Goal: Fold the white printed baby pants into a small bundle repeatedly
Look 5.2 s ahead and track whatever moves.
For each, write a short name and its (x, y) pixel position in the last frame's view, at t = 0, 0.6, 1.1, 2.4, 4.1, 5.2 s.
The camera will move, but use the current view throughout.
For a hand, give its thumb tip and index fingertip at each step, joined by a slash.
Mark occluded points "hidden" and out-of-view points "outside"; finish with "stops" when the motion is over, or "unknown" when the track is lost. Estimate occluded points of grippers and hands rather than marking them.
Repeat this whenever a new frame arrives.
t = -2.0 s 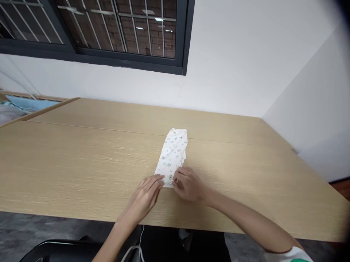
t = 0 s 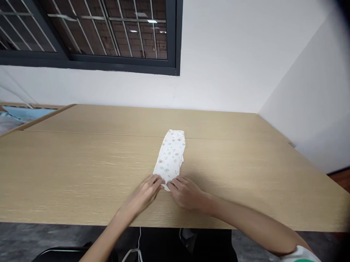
white printed baby pants: (171, 159) (171, 157) (173, 151) (176, 153) (175, 149) (174, 147)
left hand: (161, 186)/(165, 186) (151, 184)/(153, 173) (177, 180)/(175, 169) (169, 171)/(170, 164) (176, 160)/(173, 152) (174, 154)/(172, 144)
right hand: (172, 193)/(170, 193) (181, 151)/(175, 147) (163, 162)/(158, 154) (180, 142)/(179, 137) unknown

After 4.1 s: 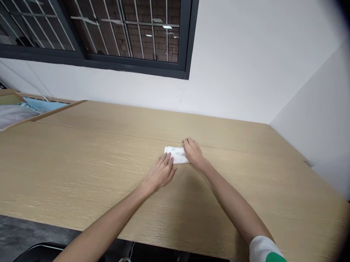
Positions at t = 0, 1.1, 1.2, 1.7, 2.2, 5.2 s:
white printed baby pants: (177, 155) (176, 153) (178, 150) (178, 164) (176, 157) outside
left hand: (176, 167)/(174, 158) (175, 161)/(174, 150) (172, 157)/(174, 151) (173, 166)/(172, 160) (183, 183)/(183, 172) outside

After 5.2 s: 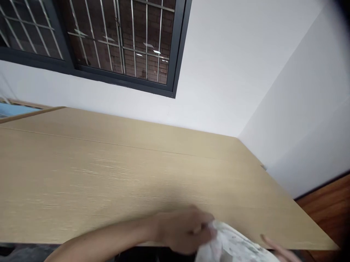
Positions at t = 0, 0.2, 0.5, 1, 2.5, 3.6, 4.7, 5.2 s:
white printed baby pants: (232, 247) (211, 223) (173, 194) (166, 175) (155, 178) (154, 176) stops
left hand: (214, 235)/(200, 237) (187, 185)/(179, 196) (153, 157)/(158, 158) (158, 156)/(159, 151) (133, 198)/(131, 206) (133, 197)/(130, 207) (150, 224)/(151, 200) (150, 226)/(151, 200)

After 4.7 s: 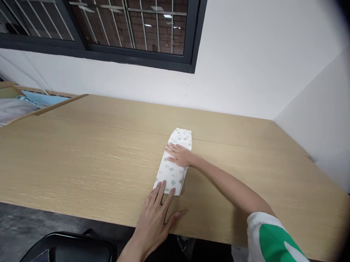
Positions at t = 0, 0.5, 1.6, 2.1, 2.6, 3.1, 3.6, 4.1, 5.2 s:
white printed baby pants: (175, 162) (175, 162) (184, 185) (190, 188) (186, 169) (186, 169) (186, 169) (189, 171) (188, 156)
left hand: (175, 211)/(175, 188) (176, 212)/(175, 189) (175, 231)/(180, 230) (175, 217)/(173, 198) (187, 200)/(183, 182) (186, 199)/(182, 184) (186, 200)/(182, 182) (175, 188)/(179, 182) (177, 147)/(178, 148)
right hand: (167, 158)/(164, 149) (176, 135)/(175, 129) (189, 242)/(188, 239) (201, 171)/(197, 167) (188, 154)/(185, 148) (176, 177)/(171, 164) (189, 155)/(187, 145) (195, 183)/(193, 170) (197, 153)/(195, 151)

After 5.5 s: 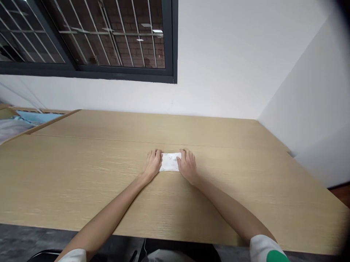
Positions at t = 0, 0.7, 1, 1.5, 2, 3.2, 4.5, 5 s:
white printed baby pants: (170, 162) (170, 161) (170, 161) (170, 158) (169, 162) (167, 160) (212, 244) outside
left hand: (162, 154)/(163, 152) (170, 167)/(167, 154) (171, 169)/(169, 158) (163, 164)/(168, 160) (163, 168)/(162, 160) (171, 172)/(173, 167) (203, 248)/(215, 235) unknown
right hand: (177, 158)/(178, 151) (174, 172)/(175, 156) (177, 171)/(175, 155) (177, 158)/(175, 148) (169, 152)/(173, 146) (172, 157)/(171, 148) (220, 233)/(217, 229) outside

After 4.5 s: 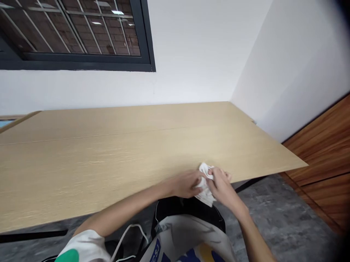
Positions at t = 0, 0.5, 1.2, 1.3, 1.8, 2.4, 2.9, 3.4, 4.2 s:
white printed baby pants: (206, 185) (269, 248) (272, 218) (273, 214) (259, 203) (185, 185) (165, 168) (169, 157) (169, 152)
left hand: (200, 190)/(207, 180) outside/(271, 237) (265, 223)/(270, 219) (265, 218)/(271, 215) (257, 214)/(257, 203) (148, 159)/(148, 159) (146, 142)/(148, 140) (156, 136)/(155, 133) (205, 175)/(195, 171)
right hand: (210, 179)/(208, 178) (270, 217)/(274, 219) (271, 216)/(272, 200) (266, 218)/(273, 197) (256, 216)/(272, 191) (209, 162)/(205, 148) (179, 134)/(175, 135) (181, 130)/(176, 129) (181, 125)/(180, 126)

